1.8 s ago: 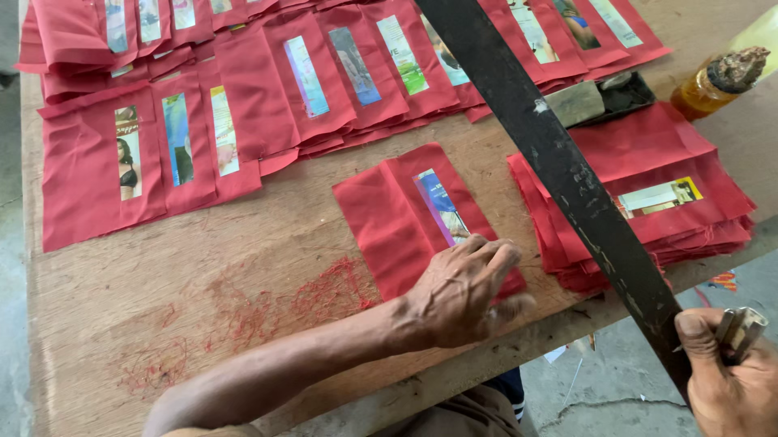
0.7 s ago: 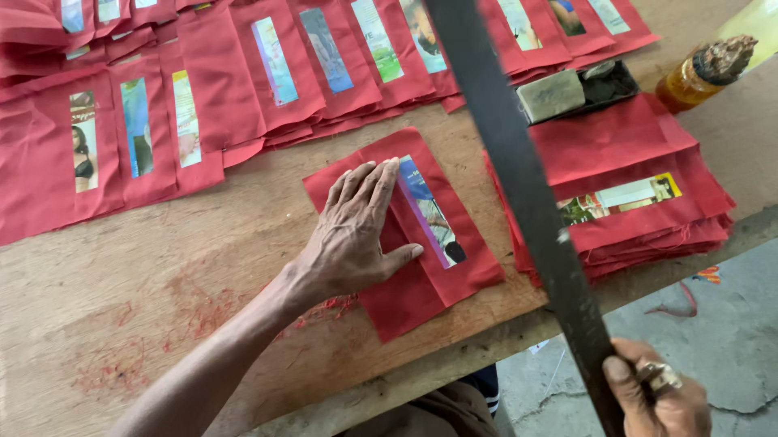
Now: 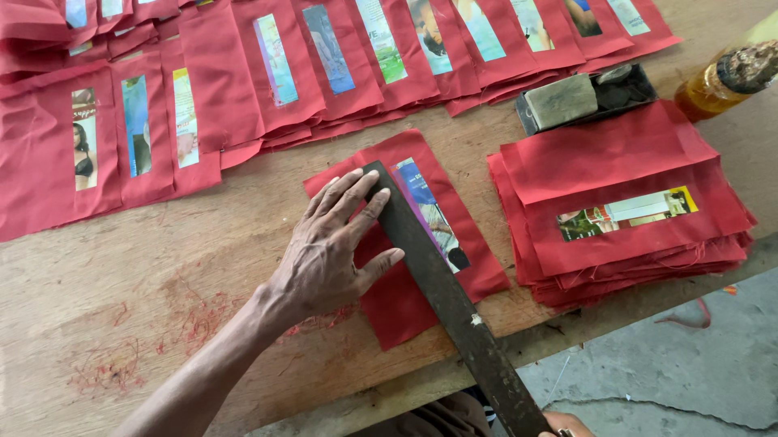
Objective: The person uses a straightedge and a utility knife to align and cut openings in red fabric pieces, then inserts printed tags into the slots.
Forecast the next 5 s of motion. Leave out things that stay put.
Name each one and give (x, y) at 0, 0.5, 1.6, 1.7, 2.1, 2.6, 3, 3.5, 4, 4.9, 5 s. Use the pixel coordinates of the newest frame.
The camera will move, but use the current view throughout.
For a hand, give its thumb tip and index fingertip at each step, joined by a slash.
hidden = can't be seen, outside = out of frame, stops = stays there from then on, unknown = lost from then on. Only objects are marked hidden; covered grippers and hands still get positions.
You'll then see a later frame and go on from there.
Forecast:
long dark metal straightedge: (468, 328) (467, 319) (466, 322) (466, 322) (464, 323) (465, 322) (466, 322) (468, 321) (459, 323) (449, 324) (447, 323)
silver utility knife: (565, 432) (563, 431) (566, 435) (567, 436) outside (563, 435) (567, 434) (574, 434) (680, 369) (451, 168) (450, 167)
red fabric piece with blue-purple printed tag: (407, 239) (402, 238) (399, 236) (399, 237) (399, 236) (399, 237) (399, 237) (399, 237) (394, 236) (386, 238) (385, 238)
left hand: (399, 256)/(381, 191) (406, 252)/(388, 182) (406, 253)/(386, 182) (406, 253)/(386, 182) (409, 259)/(386, 183) (409, 257)/(386, 182) (408, 258)/(387, 182) (409, 258)/(386, 183) (419, 259)/(382, 184) stops
right hand: (531, 426)/(512, 408) (534, 421)/(517, 420) (539, 424)/(537, 420) (542, 424)/(536, 415) (539, 428)/(535, 419) (538, 417)/(531, 414) (535, 416)/(534, 417) (545, 414)/(540, 412) (698, 395)/(665, 368) (404, 168)/(403, 160) (404, 168)/(403, 162)

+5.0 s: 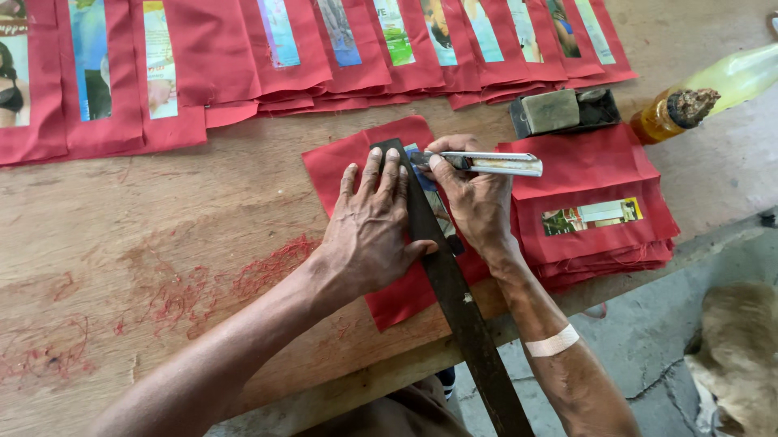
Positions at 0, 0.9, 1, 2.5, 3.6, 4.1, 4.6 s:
long dark metal straightedge: (461, 310) (464, 310) (464, 310) (462, 306) (521, 308) (527, 315) (479, 250)
silver utility knife: (481, 163) (473, 166) (474, 158) (563, 322) (585, 375) (592, 386) (519, 296)
red fabric piece with blue-purple printed tag: (402, 223) (400, 224) (400, 224) (400, 217) (386, 212) (372, 204) (340, 253)
left hand: (432, 249)/(399, 165) (433, 248)/(397, 163) (432, 251)/(399, 181) (439, 247)/(400, 168) (339, 201)/(319, 174) (304, 214)/(282, 190) (278, 275)/(241, 244)
right hand: (435, 157)/(434, 150) (423, 155)/(428, 152) (421, 151)/(430, 151) (505, 274)/(499, 268) (574, 376)/(584, 354) (589, 382)/(593, 358) (512, 294)/(516, 261)

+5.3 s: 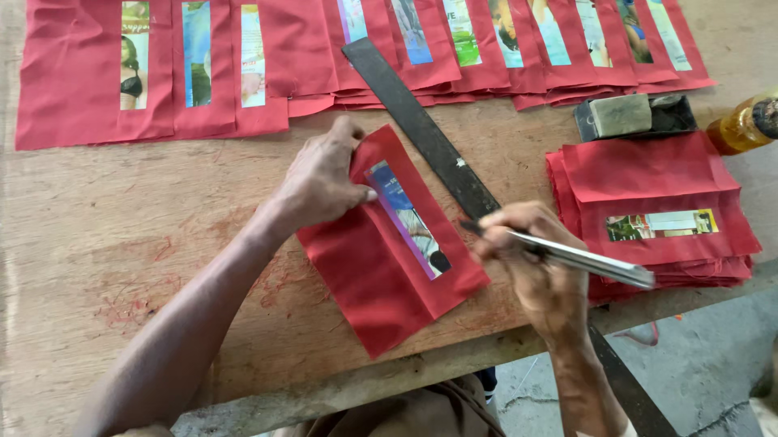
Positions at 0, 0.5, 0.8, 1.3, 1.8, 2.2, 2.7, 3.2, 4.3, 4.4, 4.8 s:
long dark metal straightedge: (492, 218) (492, 218) (492, 218) (492, 218) (492, 218) (492, 218) (492, 218) (492, 218) (492, 218) (492, 218) (477, 240)
silver utility knife: (565, 255) (479, 232) (471, 255) (493, 270) (554, 309) (732, 297) outside hidden outside outside (618, 364)
red fabric piece with blue-purple printed tag: (387, 243) (389, 255) (378, 244) (370, 226) (469, 303) (575, 247) (669, 336) (710, 417) (653, 302) (617, 303) outside
left hand: (377, 193)/(361, 137) (394, 179)/(389, 160) (389, 168)/(383, 156) (377, 152)/(370, 131) (491, 252)/(497, 212) (491, 211)/(468, 173) (630, 286)/(584, 220) (652, 210)/(610, 190) (580, 292)/(557, 241) (610, 268)/(599, 223) (731, 214)/outside
right hand: (499, 234)/(490, 226) (428, 216)/(425, 203) (416, 233)/(416, 218) (464, 249)/(448, 238) (511, 282)/(522, 258) (642, 253)/(643, 244) outside/(763, 307) outside (746, 294)/(731, 295) (723, 279)/(702, 301) (598, 349)/(585, 320)

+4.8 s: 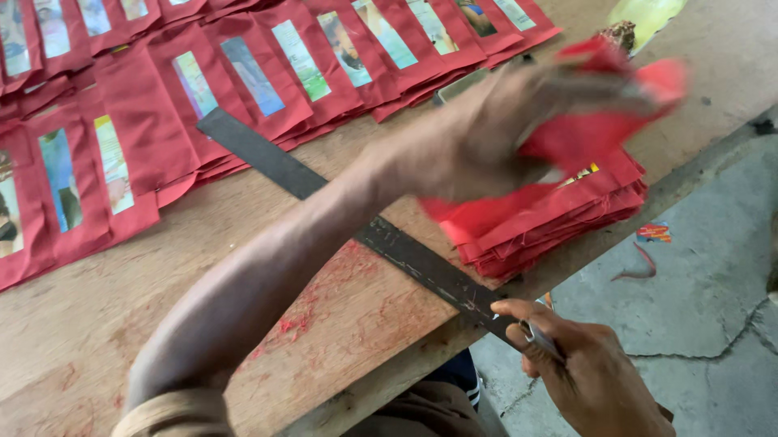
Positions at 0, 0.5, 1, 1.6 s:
long dark metal straightedge: (407, 255) (417, 257) (417, 242) (431, 220)
silver utility knife: (541, 342) (552, 351) (546, 321) (545, 298)
red fabric piece with blue-purple printed tag: (571, 140) (549, 175) (548, 166) (548, 166)
left hand: (546, 178)/(642, 97) (519, 150)/(586, 114) (437, 161)/(458, 117) (230, 155)/(217, 143)
right hand: (515, 334)/(505, 306) (530, 348)/(527, 345) (556, 327)/(543, 296) (530, 298)/(535, 293)

